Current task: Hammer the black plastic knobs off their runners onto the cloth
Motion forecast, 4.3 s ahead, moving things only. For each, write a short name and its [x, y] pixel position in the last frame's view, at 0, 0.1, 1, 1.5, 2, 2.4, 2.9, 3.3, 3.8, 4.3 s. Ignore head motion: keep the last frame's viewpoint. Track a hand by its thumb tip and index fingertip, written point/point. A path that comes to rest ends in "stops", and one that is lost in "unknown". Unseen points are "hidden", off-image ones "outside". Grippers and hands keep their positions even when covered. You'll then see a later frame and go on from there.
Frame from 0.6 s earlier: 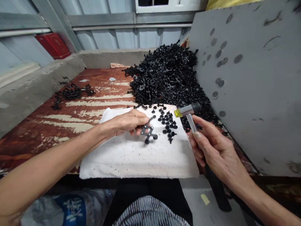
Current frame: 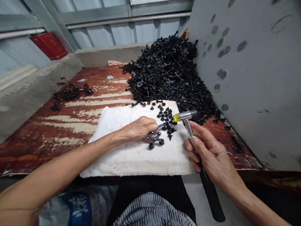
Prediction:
small mallet with yellow tip and black grip: [193, 143] [193, 143] [193, 144] [178, 129] [180, 135] [182, 140] [190, 150] [193, 144] [182, 143] hidden
black plastic branched runner: [154, 135] [154, 135] [154, 135] [153, 135] [152, 135] [156, 144] [159, 142] [147, 145] [145, 148] [150, 144]
left hand: [158, 127]/[156, 135] [159, 127]/[157, 134] [160, 128]/[156, 134] [158, 127]/[152, 133] [158, 128]/[151, 133] [165, 134]/[154, 143] [156, 130]/[153, 142] [156, 139]/[151, 146] [155, 144]/[149, 148] [161, 141]/[153, 146]
right hand: [190, 135]/[187, 122] [190, 135]/[186, 123] [190, 136]/[185, 122] [189, 141]/[176, 120] unknown

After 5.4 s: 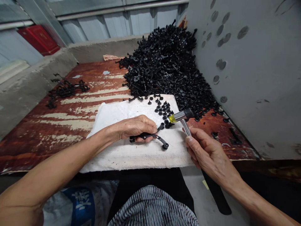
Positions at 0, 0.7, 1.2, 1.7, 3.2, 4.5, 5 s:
small mallet with yellow tip and black grip: [191, 140] [195, 120] [182, 130] [196, 134] [199, 139] stops
black plastic branched runner: [149, 135] [147, 134] [146, 134] [68, 84] hidden hidden hidden
black plastic branched runner: [134, 99] [134, 99] [134, 99] [134, 99] [133, 122] [161, 126] [155, 131]
left hand: [159, 133]/[152, 139] [155, 134]/[148, 138] [158, 134]/[150, 138] [79, 73]/[75, 71] [134, 123]/[133, 121] [171, 120]/[166, 125] [163, 125]/[157, 130]
right hand: [185, 137]/[179, 131] [196, 133]/[188, 105] [186, 141]/[170, 121] [194, 126]/[192, 118] [193, 130]/[194, 123] [195, 133]/[187, 122] [196, 132]/[189, 123]

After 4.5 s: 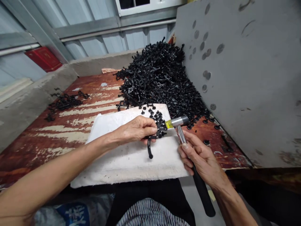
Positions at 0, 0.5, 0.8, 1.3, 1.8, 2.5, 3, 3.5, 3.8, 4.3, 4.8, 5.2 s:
small mallet with yellow tip and black grip: [187, 152] [187, 151] [187, 151] [187, 151] [185, 141] [192, 140] [183, 142] [179, 146] [172, 151] [171, 151] [182, 153] [182, 152]
black plastic branched runner: [150, 137] [146, 142] [146, 142] [147, 142] [147, 142] [146, 143] [144, 144] [143, 154] [152, 158] [153, 149] [149, 133] [150, 133]
left hand: [160, 131]/[156, 135] [154, 136]/[148, 141] [154, 135]/[149, 140] [154, 135]/[150, 141] [153, 136]/[149, 141] [152, 137]/[149, 143] [151, 139]/[147, 145] [149, 151]/[142, 156] [154, 152]/[150, 154] [155, 144]/[150, 143] [152, 133]/[148, 134] [152, 134]/[149, 135]
right hand: [183, 143]/[177, 132] [184, 142]/[179, 133] [184, 142]/[179, 132] [184, 142]/[180, 132] [186, 150]/[178, 127] [188, 152]/[178, 127] [187, 152]/[173, 131] [170, 146]/[164, 137] [158, 144]/[164, 146] [158, 140]/[164, 141] [170, 139]/[176, 141] [170, 138]/[175, 141]

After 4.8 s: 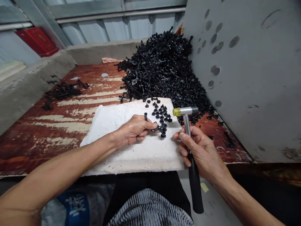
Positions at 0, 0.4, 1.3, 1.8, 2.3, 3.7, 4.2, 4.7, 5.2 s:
small mallet with yellow tip and black grip: [190, 146] [189, 144] [190, 134] [177, 130] hidden [195, 145] [195, 145] [193, 133] [181, 126]
black plastic branched runner: [153, 126] [154, 126] [154, 126] [154, 128] [155, 128] [157, 136] stops
left hand: [157, 126]/[154, 126] [157, 127]/[155, 127] [158, 126]/[153, 125] [158, 127]/[154, 124] [159, 126]/[154, 125] [161, 130]/[157, 134] stops
right hand: [179, 132]/[182, 134] [179, 131]/[182, 134] [192, 142]/[184, 120] [192, 144]/[185, 120] unknown

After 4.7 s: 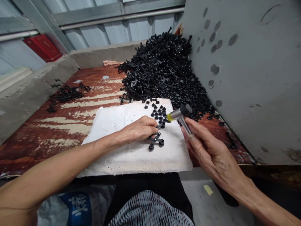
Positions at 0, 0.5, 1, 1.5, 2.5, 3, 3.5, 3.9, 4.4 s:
small mallet with yellow tip and black grip: [190, 134] [177, 127] [193, 125] [183, 129] [195, 123] [189, 130] [185, 137] [192, 143] [193, 143]
black plastic branched runner: [154, 138] [154, 137] [155, 137] [153, 136] [152, 135] [155, 138] [158, 130] [150, 133] [152, 129]
left hand: [158, 133]/[155, 136] [158, 132]/[154, 135] [160, 131]/[155, 134] [158, 132]/[152, 133] [156, 133]/[152, 132] [158, 135]/[154, 138] [155, 123]/[153, 131] [158, 125]/[155, 130] [161, 123]/[155, 130]
right hand: [188, 137]/[181, 120] [187, 137]/[174, 115] [192, 133]/[185, 107] [187, 136]/[177, 115] [191, 132]/[180, 108] [175, 130]/[172, 122] [171, 129]/[177, 134] [179, 131]/[183, 137] [183, 131]/[185, 135]

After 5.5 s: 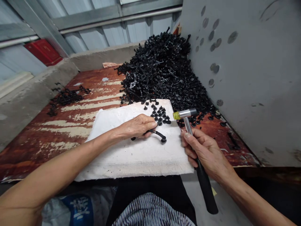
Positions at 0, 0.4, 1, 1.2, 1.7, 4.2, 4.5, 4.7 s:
small mallet with yellow tip and black grip: [192, 144] [186, 127] [170, 121] [176, 117] [169, 123] hidden [200, 135] [201, 141]
black plastic branched runner: [124, 99] [124, 99] [124, 99] [124, 99] [124, 99] [125, 96] [117, 96] [141, 115]
left hand: [159, 125]/[152, 132] [159, 125]/[150, 132] [158, 125]/[148, 133] [157, 126]/[148, 134] [159, 127]/[148, 135] [128, 95]/[124, 95] [123, 87]/[117, 91] [147, 112]/[141, 115]
right hand: [183, 133]/[184, 138] [185, 130]/[177, 112] [181, 129]/[164, 112] [182, 129]/[168, 108] [180, 133]/[166, 116] unknown

